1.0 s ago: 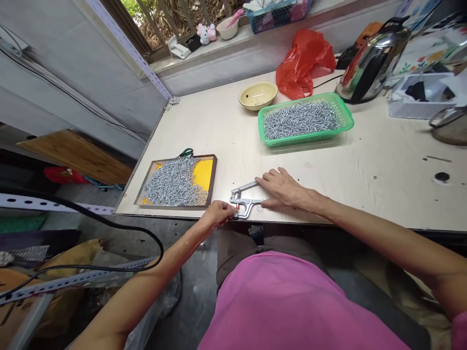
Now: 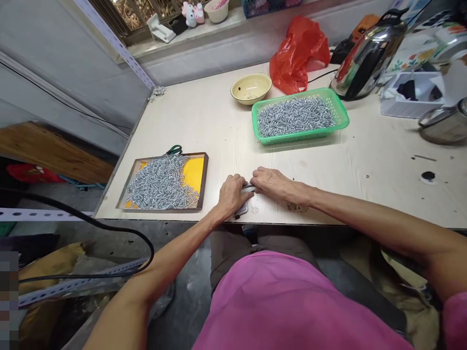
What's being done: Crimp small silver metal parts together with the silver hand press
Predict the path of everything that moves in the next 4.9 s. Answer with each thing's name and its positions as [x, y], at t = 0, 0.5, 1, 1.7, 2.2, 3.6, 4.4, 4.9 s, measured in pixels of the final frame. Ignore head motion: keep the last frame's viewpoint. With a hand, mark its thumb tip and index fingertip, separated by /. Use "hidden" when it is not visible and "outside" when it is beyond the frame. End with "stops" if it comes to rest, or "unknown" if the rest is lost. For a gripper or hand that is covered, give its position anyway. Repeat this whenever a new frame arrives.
silver hand press pliers: [247, 194] [237, 189] [236, 199] [238, 200] [238, 200] [240, 201] [254, 196] [250, 193]
small silver metal part: hidden hidden hidden hidden [180, 177] [232, 212] hidden hidden
left hand: [251, 192]/[246, 188] [256, 201]/[256, 188] [277, 217]/[273, 201] [181, 178]/[180, 181] [181, 179]/[183, 181] [239, 213]/[228, 220] [253, 205]/[255, 185] [252, 198]/[248, 192]
right hand: [256, 186]/[257, 189] [253, 184]/[255, 181] [238, 190]/[238, 190] [266, 119]/[266, 119] [255, 188]/[251, 189] [257, 210]/[247, 181] [260, 206]/[257, 187] [256, 195]/[258, 193]

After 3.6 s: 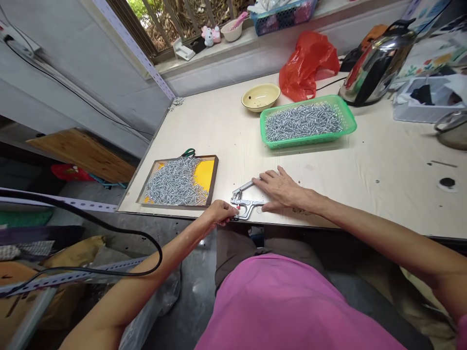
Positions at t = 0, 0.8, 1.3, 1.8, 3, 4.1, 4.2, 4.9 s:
silver hand press pliers: [247, 200] [260, 196] [257, 194] [244, 197] [241, 202] [246, 202] stops
left hand: [244, 211]/[234, 217] [259, 205]/[261, 186] [258, 198]/[255, 192] [278, 219]/[278, 204] [191, 178]/[194, 182] [240, 209]/[236, 215] stops
right hand: [262, 209]/[254, 182] [265, 205]/[263, 187] [262, 195]/[264, 193] [263, 177]/[266, 177] [279, 147]/[275, 144] [260, 205]/[257, 205] [259, 207]/[255, 196] [261, 205]/[257, 191]

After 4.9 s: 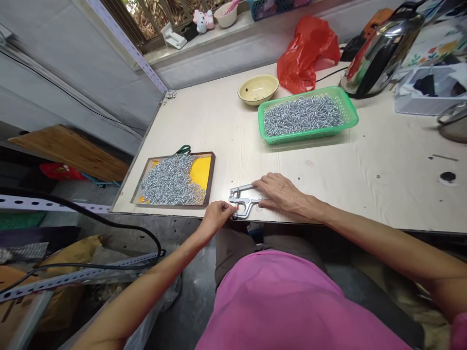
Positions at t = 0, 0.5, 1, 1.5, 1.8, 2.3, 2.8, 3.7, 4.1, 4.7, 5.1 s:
silver hand press pliers: [244, 197] [260, 195] [258, 195] [244, 195] [239, 201] [245, 192] stops
small silver metal part: hidden hidden hidden hidden hidden hidden hidden [192, 180] [192, 182] [236, 200] [238, 201]
left hand: [237, 207]/[233, 215] [257, 203]/[259, 184] [257, 199]/[254, 193] [280, 220]/[276, 201] [283, 227]/[278, 206] [273, 217]/[276, 204] [192, 189]/[197, 192] [193, 180]/[191, 182] [197, 183]/[195, 183] [237, 198]/[234, 204] [241, 201]/[233, 207]
right hand: [260, 203]/[256, 189] [265, 203]/[264, 186] [262, 197]/[265, 193] [265, 173]/[266, 174] [241, 200]/[240, 200] [214, 194]/[215, 197] [293, 140]/[287, 124] [260, 201]/[256, 198] [260, 200]/[256, 197] [262, 199]/[257, 196] [263, 197]/[258, 195]

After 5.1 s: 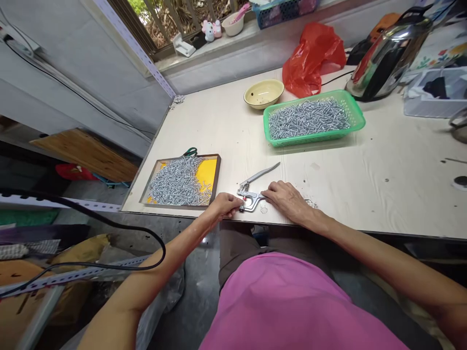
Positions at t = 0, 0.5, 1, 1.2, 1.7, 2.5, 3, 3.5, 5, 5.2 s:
silver hand press pliers: [252, 194] [252, 199] [251, 199] [251, 199] [259, 194] [265, 191] [250, 196] [250, 193] [250, 197] [250, 197]
left hand: [246, 202]/[238, 208] [249, 210]/[243, 215] [250, 210]/[243, 216] [249, 210]/[245, 214] [262, 203]/[261, 187] [263, 194]/[261, 190] [280, 211]/[282, 199] [274, 216]/[281, 204] [243, 204]/[240, 209] [245, 205]/[239, 213]
right hand: [268, 199]/[263, 196] [267, 205]/[260, 181] [268, 206]/[257, 176] [266, 204]/[259, 178] [266, 201]/[265, 188] [268, 192]/[270, 189] [267, 174]/[268, 175] [237, 210]/[242, 211] [267, 202]/[265, 202] [268, 202]/[266, 202]

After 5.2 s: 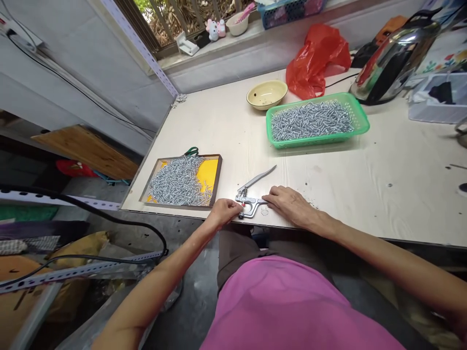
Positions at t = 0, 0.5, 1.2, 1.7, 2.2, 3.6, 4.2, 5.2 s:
silver hand press pliers: [251, 198] [250, 201] [254, 202] [256, 203] [256, 202] [254, 194] [245, 191] [246, 193]
left hand: [246, 207]/[239, 214] [249, 212]/[239, 218] [248, 213]/[243, 216] [247, 215]/[242, 216] [251, 214]/[243, 217] [257, 197]/[253, 190] [264, 205]/[264, 191] [281, 219]/[277, 205]
right hand: [268, 204]/[266, 204] [263, 199]/[260, 181] [273, 175]/[269, 178] [276, 177]/[273, 180] [269, 211]/[270, 181] [260, 193]/[261, 190] [261, 185]/[262, 183] [228, 212]/[231, 212]

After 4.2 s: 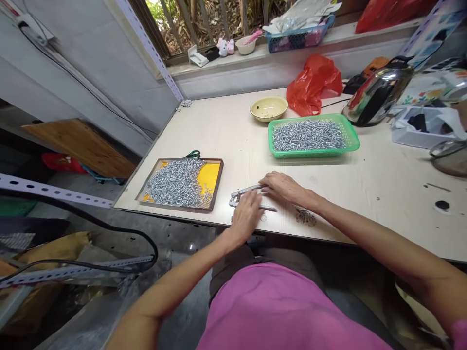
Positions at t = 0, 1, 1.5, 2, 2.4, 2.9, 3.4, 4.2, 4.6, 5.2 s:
silver hand press pliers: [244, 195] [246, 197] [245, 199] [246, 200] [247, 201] [246, 201] [251, 198] [250, 200] [251, 204] [251, 205]
small silver metal part: hidden hidden hidden hidden hidden hidden [215, 183] [241, 208] [242, 213] [242, 215]
left hand: [263, 210]/[264, 197] [279, 225]/[275, 211] [276, 223]/[275, 210] [275, 227]/[278, 212] [233, 248]/[236, 246] [201, 186]/[199, 191] [215, 186]/[215, 187] [246, 207]/[240, 214] [247, 214]/[238, 220] [246, 216]/[241, 222]
right hand: [261, 190]/[262, 189] [227, 215]/[229, 216] [230, 218]/[230, 216] [233, 223]/[228, 224] [231, 220]/[232, 220] [229, 217]/[228, 215] [291, 137]/[288, 131] [270, 207]/[263, 205] [271, 208]/[263, 207] [266, 187]/[260, 186]

